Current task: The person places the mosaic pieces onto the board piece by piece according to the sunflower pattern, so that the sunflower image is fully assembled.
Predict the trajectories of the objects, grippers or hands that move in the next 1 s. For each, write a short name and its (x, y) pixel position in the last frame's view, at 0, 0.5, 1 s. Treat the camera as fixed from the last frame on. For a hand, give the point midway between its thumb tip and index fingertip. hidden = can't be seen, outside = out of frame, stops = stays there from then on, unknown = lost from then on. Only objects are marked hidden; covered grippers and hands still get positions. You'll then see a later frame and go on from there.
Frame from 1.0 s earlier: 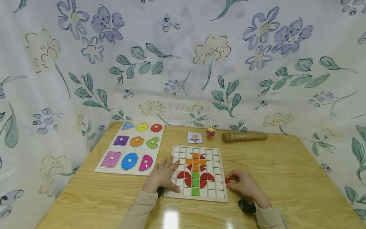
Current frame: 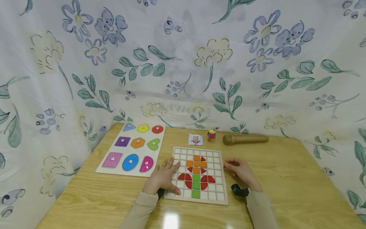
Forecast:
small red triangular mosaic piece: (225, 167) (201, 152) (189, 158)
right hand: (220, 162) (198, 150) (186, 156)

